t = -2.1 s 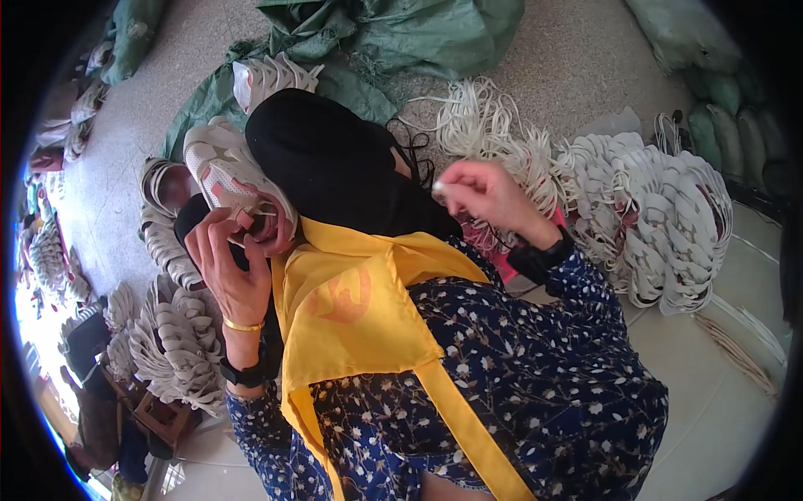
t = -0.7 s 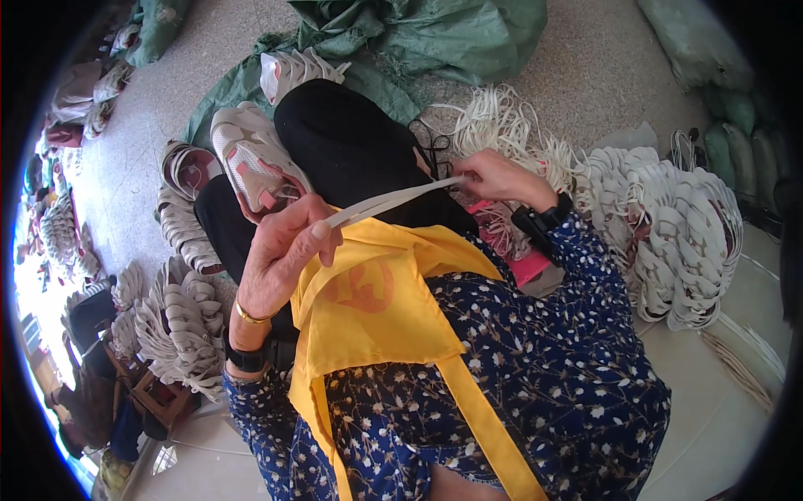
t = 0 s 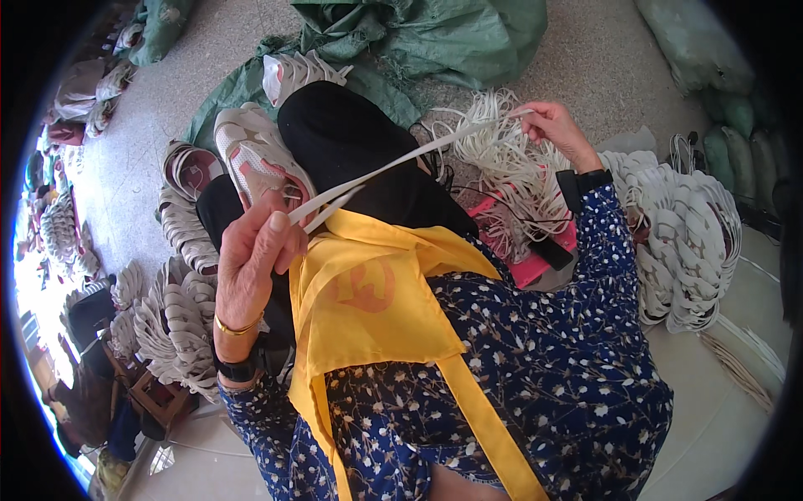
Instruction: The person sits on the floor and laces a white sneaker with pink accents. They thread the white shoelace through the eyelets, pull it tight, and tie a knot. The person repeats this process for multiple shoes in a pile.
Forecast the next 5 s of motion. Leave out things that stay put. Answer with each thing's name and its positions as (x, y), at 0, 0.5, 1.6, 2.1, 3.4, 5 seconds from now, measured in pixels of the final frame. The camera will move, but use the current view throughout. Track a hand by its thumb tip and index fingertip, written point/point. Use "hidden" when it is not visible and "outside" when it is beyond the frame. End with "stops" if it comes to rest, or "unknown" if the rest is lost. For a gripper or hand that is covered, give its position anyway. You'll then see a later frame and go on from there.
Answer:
white sneaker with pink accents: (262, 163) (262, 163) (263, 174) (263, 173) (274, 178) (277, 184)
white shoelace: (408, 157) (392, 151) (272, 172) (282, 168) (269, 140) (264, 147)
left hand: (275, 205)/(292, 241) (247, 211)/(270, 214) (264, 192)/(251, 195) (268, 200)/(258, 198) (254, 155)/(237, 166) (258, 163)/(244, 160)
right hand: (522, 114)/(511, 113) (546, 111)/(540, 99) (286, 160)/(286, 153) (295, 162)/(295, 157) (275, 135)/(282, 130) (275, 142)/(279, 140)

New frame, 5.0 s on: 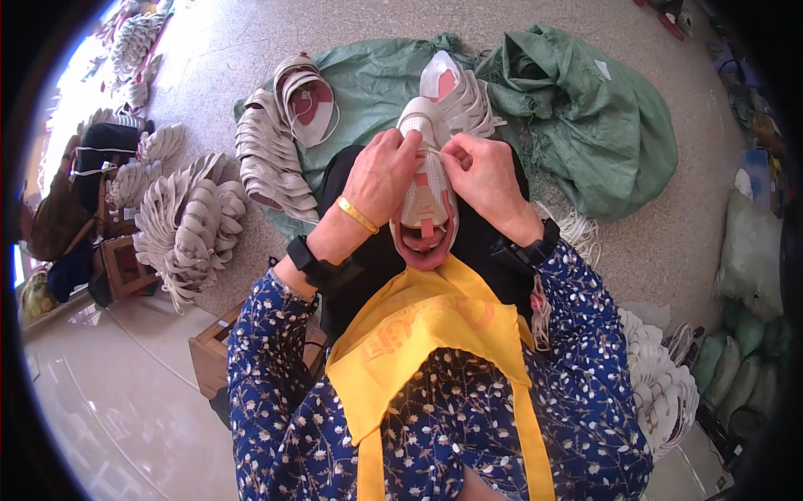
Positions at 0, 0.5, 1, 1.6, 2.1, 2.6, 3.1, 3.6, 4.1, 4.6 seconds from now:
white shoelace: (434, 150) (433, 151) (430, 151) (424, 151) (430, 149) (429, 150) (423, 150) (421, 151) stops
left hand: (420, 157)/(412, 146) (418, 153)/(409, 147) (415, 152)/(404, 147) (414, 152)/(401, 147) (417, 151)/(404, 146) (416, 151)/(404, 147) (414, 153)/(401, 147) (412, 153)/(399, 149) (401, 150)/(398, 147) (400, 151)/(397, 146)
right hand: (447, 155)/(449, 155) (446, 152)/(448, 155) (438, 150)/(441, 150) (430, 149)/(434, 150) (443, 148)/(443, 148) (440, 148)/(442, 146) (431, 146)/(434, 141) (430, 148)/(432, 148) stops

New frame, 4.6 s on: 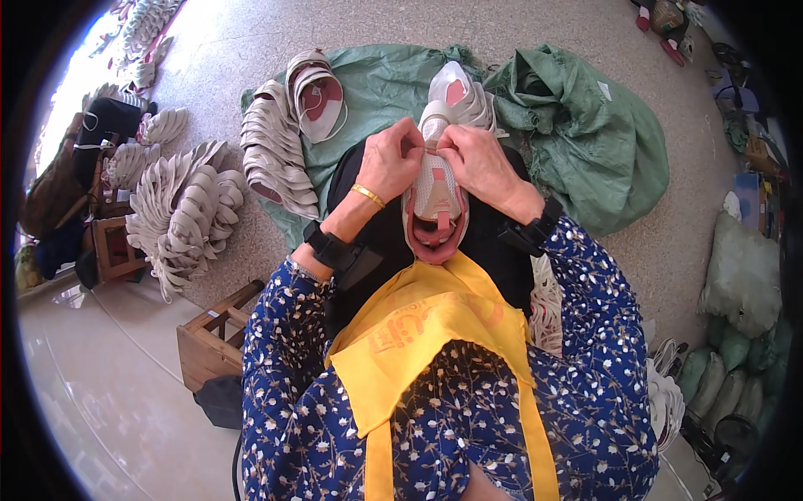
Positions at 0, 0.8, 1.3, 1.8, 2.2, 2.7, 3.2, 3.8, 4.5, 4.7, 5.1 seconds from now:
white shoelace: (432, 149) (433, 149) (415, 146) (418, 145) (423, 147) stops
left hand: (418, 147)/(415, 142) (408, 139)/(406, 134) (326, 162)/(320, 159) (341, 152)/(336, 146) (319, 155)/(314, 152) (211, 186)/(209, 182) (157, 225)/(154, 222) (139, 234)/(137, 232) (145, 227)/(143, 228) (146, 209)/(144, 211) (298, 233)/(294, 238)
right hand: (441, 148)/(447, 145) (454, 150)/(453, 139) (479, 155)/(473, 140) (479, 155)/(478, 145) (517, 150)/(515, 147) (580, 174)/(575, 166) (619, 200)/(615, 191) (647, 230)/(643, 223) (648, 238)/(645, 240) (640, 218)/(637, 226) (580, 216)/(571, 209)

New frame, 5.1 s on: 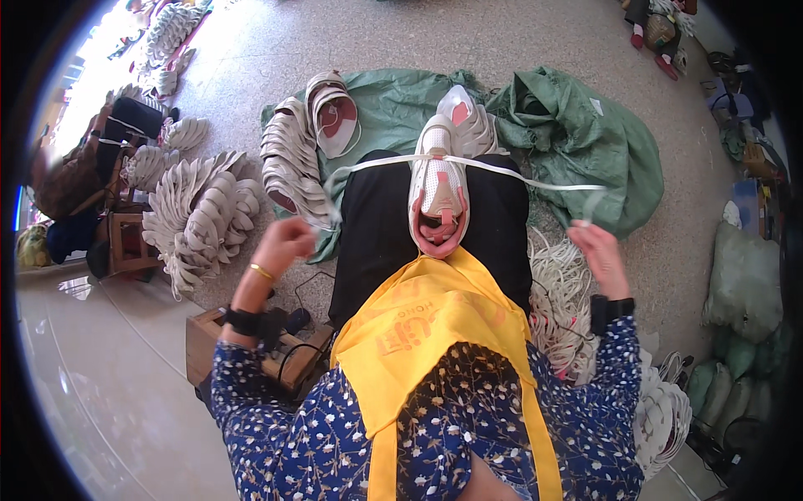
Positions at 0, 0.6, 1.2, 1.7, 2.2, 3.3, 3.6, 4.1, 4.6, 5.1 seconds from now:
left hand: (315, 236)/(311, 241) (413, 172)/(409, 168) (414, 166)/(408, 165) (414, 160)/(410, 159) (416, 158)/(411, 157) (421, 153)/(414, 153) (423, 156)/(414, 154) (451, 166)/(423, 155) (448, 167)/(426, 155) (446, 171)/(424, 158)
right hand: (582, 227)/(575, 222) (472, 156)/(469, 144) (461, 154)/(458, 148) (454, 158)/(454, 153) (454, 157)/(455, 153) (456, 155)/(465, 155) (453, 163)/(461, 153) (463, 165)/(463, 158) (468, 166)/(463, 162) (457, 166)/(458, 162)

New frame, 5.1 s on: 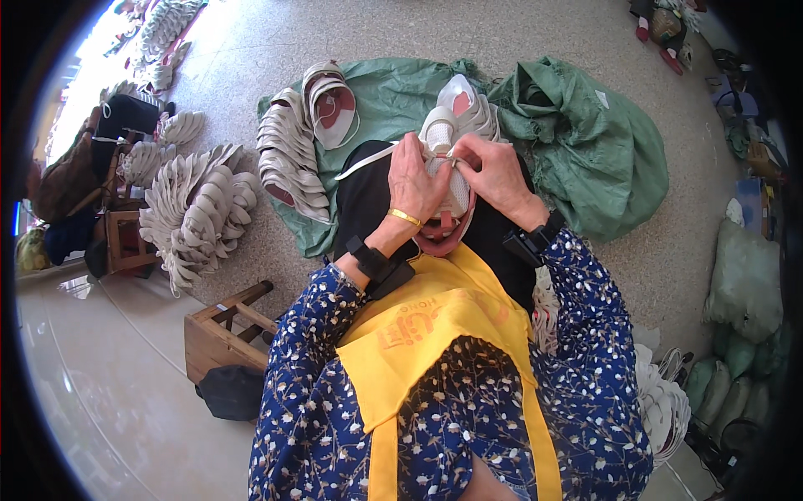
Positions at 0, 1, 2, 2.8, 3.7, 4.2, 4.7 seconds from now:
white shoelace: (443, 154) (437, 152) (431, 154) (430, 149) (476, 136) (483, 127) (475, 142)
left hand: (446, 164)/(423, 151) (424, 166)/(419, 148) (423, 162)/(419, 153) (423, 154)/(418, 150) (463, 143)/(459, 142) (477, 132)/(477, 139) (472, 130)/(469, 136)
right hand: (458, 159)/(459, 154) (459, 164)/(452, 156) (435, 162)/(441, 160) (442, 169)/(447, 171) (510, 108)/(506, 104) (494, 88)/(482, 92) (480, 118)/(474, 116)

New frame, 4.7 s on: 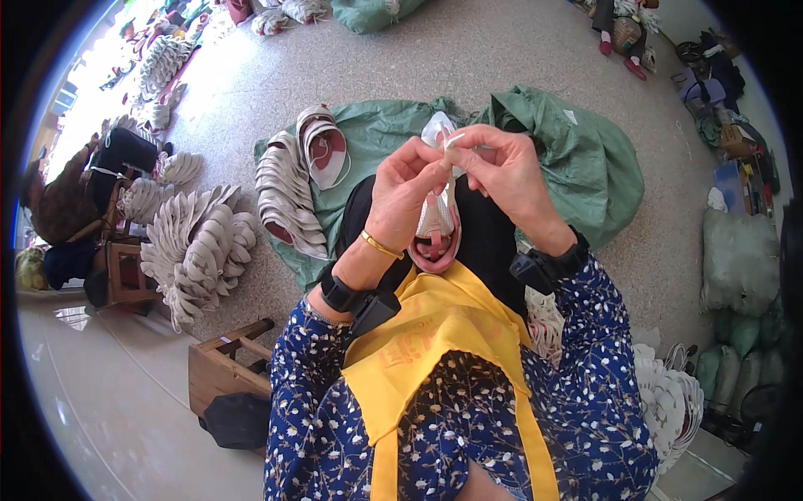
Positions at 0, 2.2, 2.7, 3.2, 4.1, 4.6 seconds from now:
white shoelace: (449, 169) (525, 124) (554, 123) (548, 161) (419, 194) (425, 189)
left hand: (446, 159)/(444, 165) (420, 163)/(412, 159) (452, 196)/(464, 159) (424, 196)/(411, 172) (315, 237)/(309, 238) (415, 182)/(406, 179)

